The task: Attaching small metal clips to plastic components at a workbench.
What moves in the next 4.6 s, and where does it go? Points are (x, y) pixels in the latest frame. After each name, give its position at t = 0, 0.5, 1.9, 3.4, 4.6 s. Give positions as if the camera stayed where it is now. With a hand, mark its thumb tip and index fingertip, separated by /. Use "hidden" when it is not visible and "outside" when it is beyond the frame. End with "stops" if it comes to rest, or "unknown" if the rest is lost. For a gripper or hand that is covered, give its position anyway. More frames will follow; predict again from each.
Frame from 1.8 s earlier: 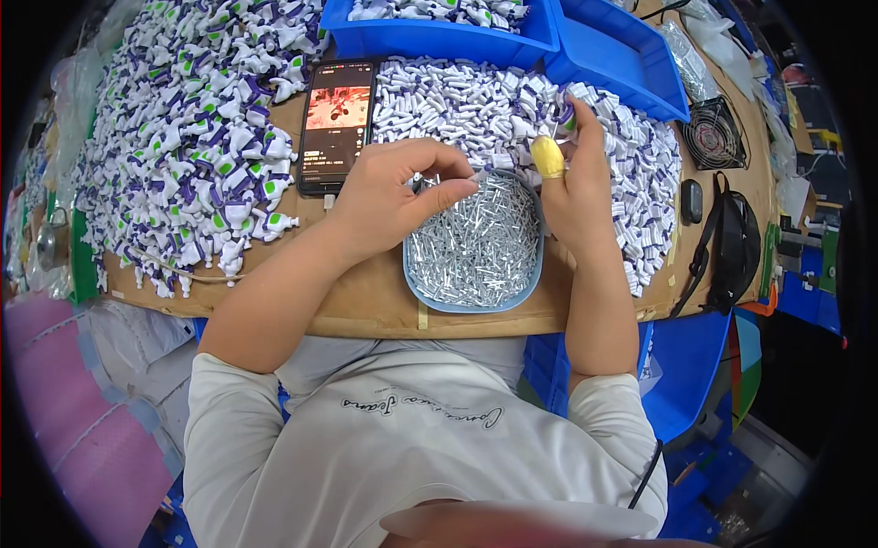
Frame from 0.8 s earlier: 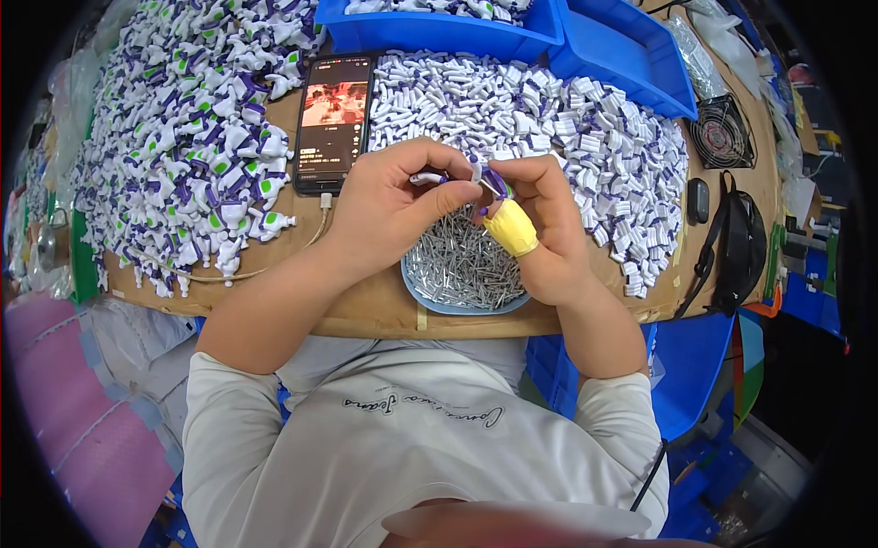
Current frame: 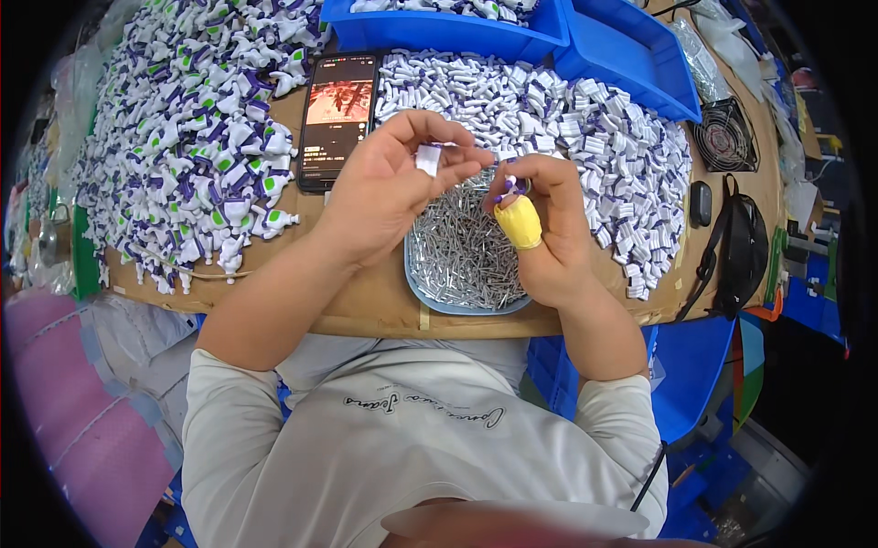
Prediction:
purple, white and green plastic body: (519, 186) (511, 184) (495, 203) (493, 202) (491, 242)
narrow white plastic piece with purple tip: (508, 195) (500, 203) (483, 219) (472, 215) hidden
wide ribbed white plastic piece: (428, 159) (469, 170) (476, 193) (475, 200) hidden
left hand: (451, 172)/(461, 132) (455, 155)/(474, 188) (470, 191)/(456, 206) (467, 189)/(463, 198) (486, 238)/(478, 235)
right hand: (506, 206)/(509, 171) (501, 216)/(520, 166) (479, 236)/(474, 169) (468, 241)/(476, 177) (493, 258)/(500, 222)

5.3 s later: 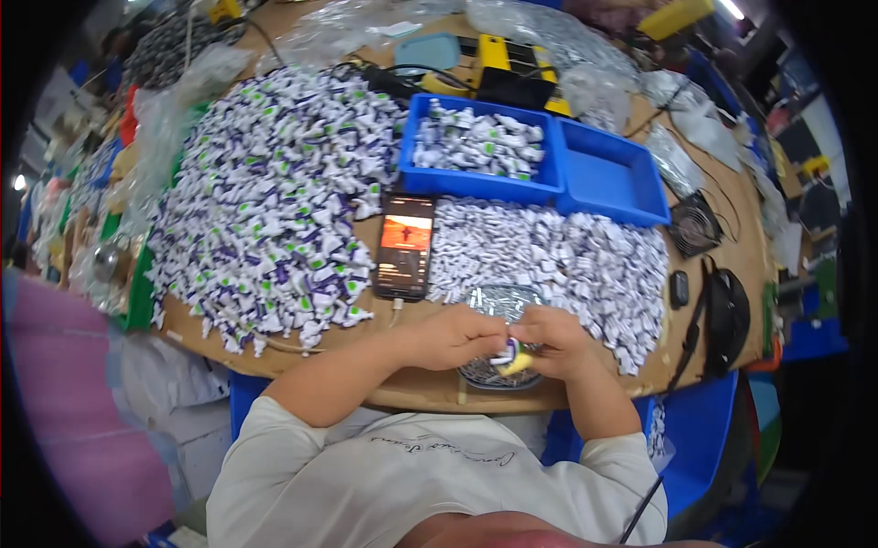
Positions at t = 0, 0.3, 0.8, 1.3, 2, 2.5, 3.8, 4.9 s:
purple, white and green plastic body: (513, 348) (502, 329) (500, 323) (499, 293) (497, 308) (500, 320) hidden hidden
narrow white plastic piece with purple tip: (501, 360) (483, 333) (483, 330) (483, 302) (487, 319) (490, 330) hidden hidden
wide ribbed white plastic piece: (503, 351) (490, 326) (488, 320) (487, 290) (485, 309) (492, 319) hidden hidden
left hand: (501, 345)/(494, 348) (492, 314)/(490, 331) (489, 306)/(478, 324) (480, 286)/(483, 293) (486, 312)/(486, 304) (488, 310)/(484, 322) (350, 250)/(352, 235) (498, 274)/(494, 276)
right hand: (512, 350)/(509, 331) (493, 348)/(489, 310) (468, 348)/(485, 305) (475, 312)/(492, 276) (499, 328)/(505, 305) (490, 331)/(493, 301) (498, 349)/(476, 339) (498, 353)/(481, 349)

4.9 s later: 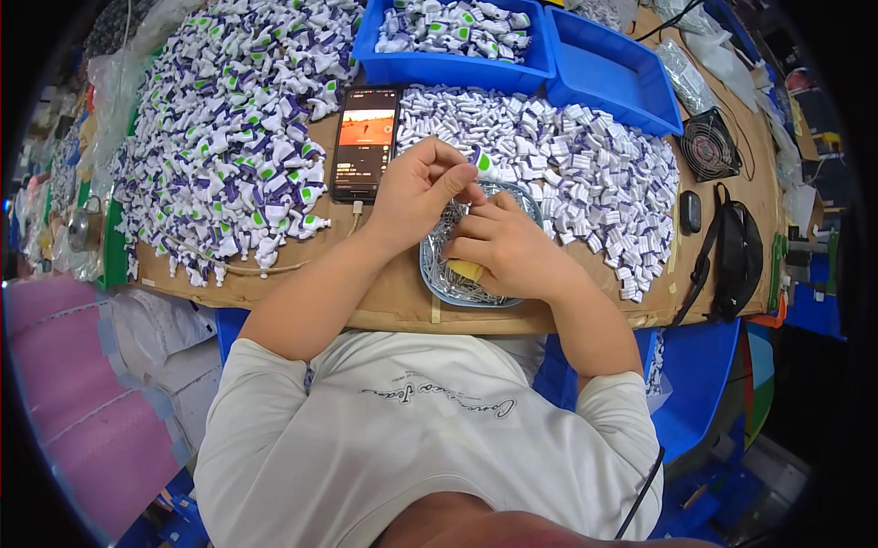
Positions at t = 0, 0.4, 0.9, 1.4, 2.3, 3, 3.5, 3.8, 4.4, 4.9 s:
purple, white and green plastic body: (480, 160) (484, 165) (488, 170) (495, 180) (555, 131) (483, 160) (481, 172) (496, 160) (468, 184) (466, 191)
narrow white plastic piece with purple tip: hidden hidden hidden hidden hidden (473, 146) (478, 158) (503, 149) (456, 193) (451, 203)
wide ribbed white plastic piece: hidden hidden hidden hidden hidden (418, 172) (424, 169) (428, 167) (452, 163) (458, 170)
left hand: (469, 165)/(466, 169) (473, 186)/(470, 166) (474, 190)/(471, 177) (481, 197)/(478, 184) (451, 154)/(451, 143) (462, 161)/(460, 156) (465, 174)/(464, 158) (436, 163)/(448, 133) (442, 147)/(454, 128) (449, 161)/(463, 138)
right hand: (477, 262)/(454, 257) (497, 203)/(505, 188) (491, 207)/(499, 197) (489, 214)/(501, 209) (537, 166)/(548, 156) (477, 191)/(476, 141) (482, 193)/(473, 148) (488, 182)/(495, 142) (465, 213)/(473, 178) (464, 218)/(474, 194)

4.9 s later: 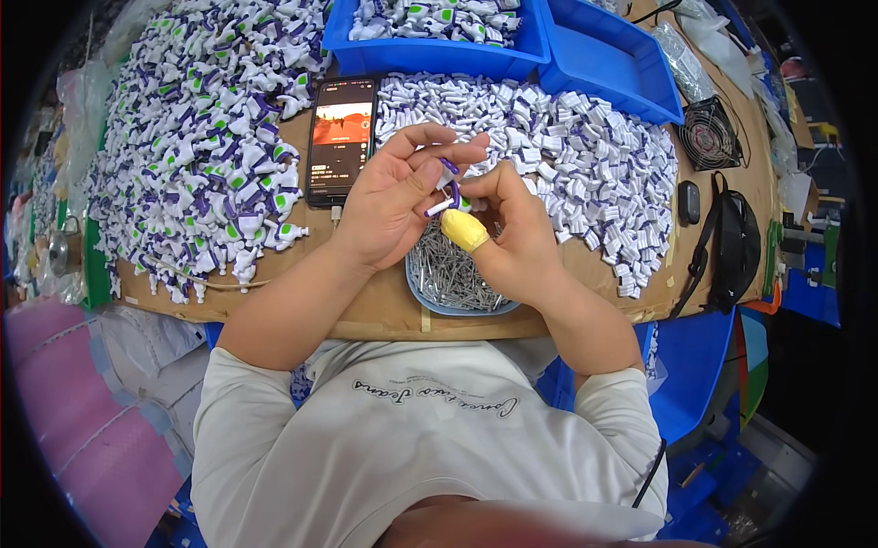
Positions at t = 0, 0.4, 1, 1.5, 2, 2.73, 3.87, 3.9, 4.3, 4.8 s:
purple, white and green plastic body: (456, 193) (466, 191) (463, 192) (466, 192) (493, 184) (489, 205) (487, 214) (487, 213) (479, 213) hidden
narrow white plastic piece with purple tip: (439, 207) (450, 204) (451, 207) (457, 208) (473, 194) (462, 219) (472, 232) (471, 230) (456, 225) hidden
wide ribbed white plastic piece: (446, 173) (449, 168) (457, 170) (456, 171) (485, 170) (464, 202) (474, 217) (474, 216) (457, 210) hidden
left hand: (436, 163)/(450, 135) (362, 159)/(459, 107) (411, 278)/(457, 112) (400, 272)/(455, 109) (435, 287)/(451, 124) (453, 196)/(452, 214) (457, 191)/(477, 217) (460, 194)/(475, 221) (456, 193)/(448, 226) (335, 98)/(337, 66)
right hand: (454, 223)/(464, 196) (456, 217)/(467, 180) (457, 223)/(469, 179) (458, 226)/(470, 181) (472, 211)/(481, 159) (463, 251)/(478, 183) (454, 258)/(466, 192) (453, 257)/(467, 193) (444, 245)/(468, 189) (462, 275)/(466, 226)

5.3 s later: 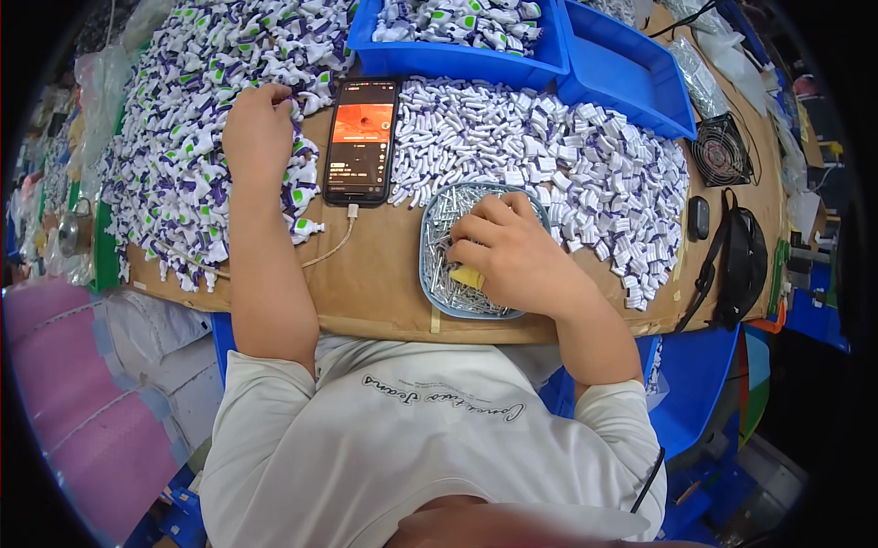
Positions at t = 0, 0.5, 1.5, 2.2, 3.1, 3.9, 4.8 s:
purple, white and green plastic body: hidden (398, 90) (485, 170) (566, 144) (521, 208) (493, 186) (497, 187)
wide ribbed white plastic piece: hidden hidden hidden hidden (466, 197) (446, 189) (444, 193)
left hand: (287, 102)/(283, 95) (380, 112)/(372, 103) (469, 198)/(469, 183) (432, 158)/(427, 137) (461, 172)/(470, 172) (475, 192)/(478, 173) (478, 200)/(478, 180)
right hand: (487, 268)/(457, 255) (477, 259)/(469, 244) (486, 217)/(498, 204) (556, 177)/(575, 131) (499, 240)/(519, 163) (497, 208)/(489, 165) (499, 209)/(490, 164)

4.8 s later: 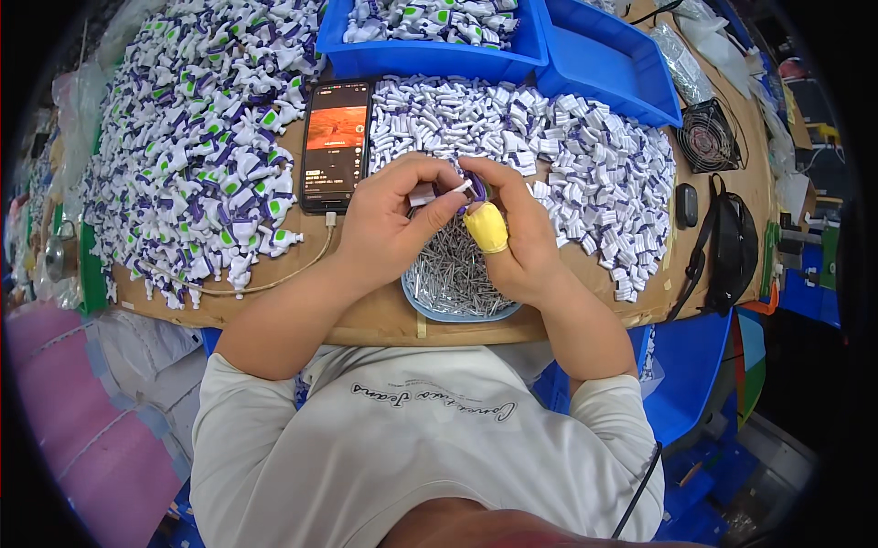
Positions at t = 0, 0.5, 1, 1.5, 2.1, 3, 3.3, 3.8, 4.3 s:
purple, white and green plastic body: (476, 186) (489, 177) (476, 188) (481, 185) (471, 197) (479, 255) (479, 253) (489, 228) (470, 225)
narrow white plastic piece with purple tip: (462, 186) (480, 194) (467, 207) (470, 204) (461, 210) (459, 271) (461, 265) (473, 242) (447, 238)
wide ribbed white plastic piece: (421, 196) (446, 176) (452, 174) (459, 173) (457, 196) (461, 255) (464, 250) (476, 229) (449, 222)
left hand: (456, 201)/(456, 181) (435, 178)/(448, 158) unknown
right hand: (479, 209)/(468, 163) (487, 201)/(491, 166) (475, 212)/(478, 174) (478, 210)/(481, 170) (468, 216)/(455, 175) (464, 288)/(461, 232) (455, 286)/(460, 226) (459, 268)/(466, 204) (445, 260)/(464, 194)

